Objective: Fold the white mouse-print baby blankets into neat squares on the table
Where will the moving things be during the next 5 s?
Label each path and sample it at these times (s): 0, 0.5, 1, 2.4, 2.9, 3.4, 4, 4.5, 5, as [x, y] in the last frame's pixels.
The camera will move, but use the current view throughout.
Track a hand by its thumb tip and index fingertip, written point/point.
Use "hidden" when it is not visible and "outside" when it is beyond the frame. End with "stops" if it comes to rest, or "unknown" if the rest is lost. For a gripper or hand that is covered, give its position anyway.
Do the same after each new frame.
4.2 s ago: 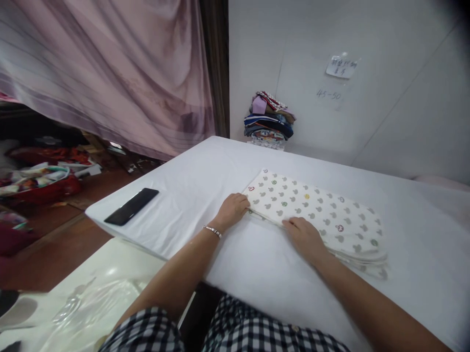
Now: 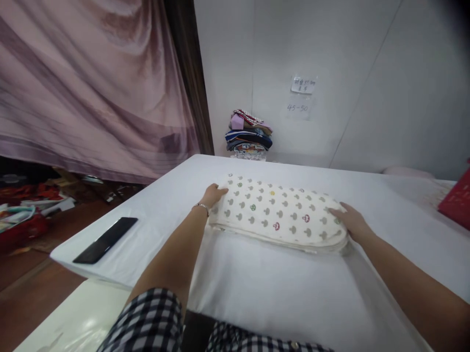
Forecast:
white patterned baby blanket: [278, 214] [269, 212] [268, 214] [272, 215] [273, 216] [272, 217] [270, 216] [269, 216] [273, 223]
right hand: [330, 209]/[341, 203] [332, 225]/[341, 219] [328, 241]/[333, 229] [330, 261]/[340, 265] [345, 274]/[350, 276] [340, 246]/[340, 251] [338, 246]/[339, 250] [339, 237]/[335, 239] [345, 241]/[342, 237]

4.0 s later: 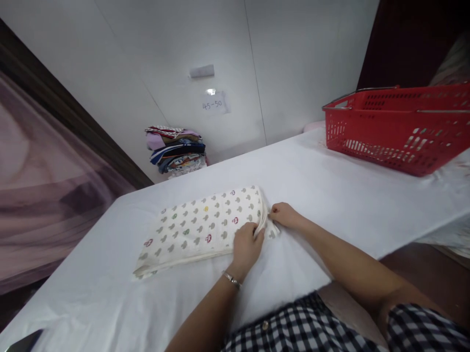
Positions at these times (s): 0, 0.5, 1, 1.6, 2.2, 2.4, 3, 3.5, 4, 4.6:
white patterned baby blanket: [204, 228] [204, 227] [212, 231] [214, 229] [214, 229] [213, 229] [213, 229] [213, 229] [208, 230] [206, 231]
left hand: [260, 229]/[257, 233] [265, 234]/[265, 230] [275, 245]/[268, 234] [183, 256]/[185, 254] [139, 280]/[141, 277] [131, 282]/[136, 281] [134, 283]/[133, 276] [133, 283]/[135, 275] [142, 270]/[140, 256] [158, 261]/[157, 253]
right hand: [271, 216]/[273, 218] [269, 209]/[268, 211] [271, 211]/[272, 207] [266, 247]/[254, 241] [264, 247]/[254, 240] [264, 248]/[254, 240] [264, 247]/[255, 239] [264, 245]/[256, 239] [262, 246]/[254, 243] [239, 214]/[237, 205]

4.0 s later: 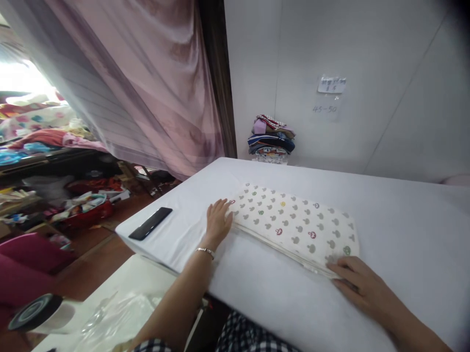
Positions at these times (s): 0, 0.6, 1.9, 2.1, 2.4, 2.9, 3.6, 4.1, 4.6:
white patterned baby blanket: [289, 222] [283, 221] [283, 219] [283, 219] [283, 219] [283, 219] [283, 220] [301, 205] [290, 235]
left hand: [229, 214]/[230, 204] [237, 216]/[236, 209] [237, 216]/[237, 208] [237, 216]/[237, 208] [238, 215]/[237, 208] [239, 221]/[237, 212] [220, 218]/[232, 210] [213, 172]/[211, 166] [245, 192]/[244, 195]
right hand: [339, 280]/[328, 269] [328, 229]/[325, 218] [335, 281]/[324, 250] [340, 290]/[329, 258] [354, 294]/[340, 266] [358, 285]/[339, 266] [359, 277]/[341, 259] [434, 206]/[435, 190] [349, 207]/[348, 204]

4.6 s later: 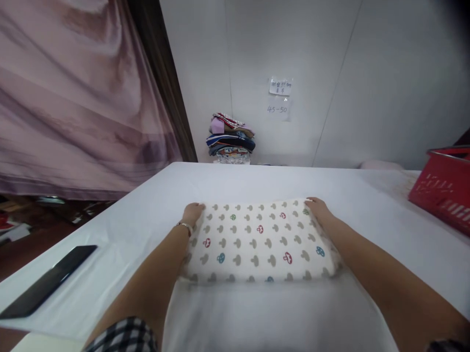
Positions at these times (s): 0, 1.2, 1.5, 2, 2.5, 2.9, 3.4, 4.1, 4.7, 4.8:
left hand: [205, 204]/[204, 207] [229, 203]/[228, 204] [240, 215]/[239, 204] [244, 225]/[240, 211] [248, 252]/[249, 232] stops
right hand: [305, 201]/[304, 199] [286, 199]/[284, 201] [276, 209]/[274, 199] [299, 223]/[297, 210] [342, 258]/[338, 256] [343, 254]/[343, 259] [324, 224]/[322, 229] [316, 217]/[318, 219] [309, 204]/[310, 207] [313, 204]/[313, 207]

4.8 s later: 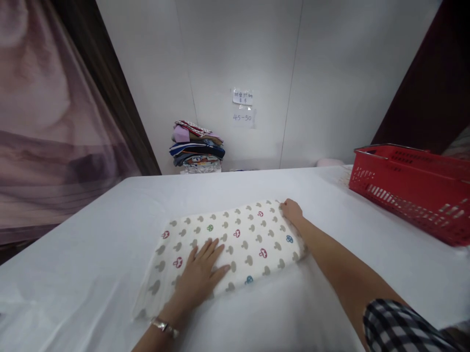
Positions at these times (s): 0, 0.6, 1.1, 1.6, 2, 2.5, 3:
white patterned baby blanket: [228, 249] [238, 248] [241, 249] [237, 248] [233, 251] [229, 249] [226, 248]
left hand: [224, 268]/[224, 247] [226, 270]/[225, 249] [165, 237]/[162, 242] stops
right hand: [282, 204]/[283, 207] [277, 202]/[280, 205] [276, 202]/[280, 207] [276, 200]/[279, 206] [274, 198]/[277, 205] [293, 225]/[296, 232] [299, 231]/[301, 237]

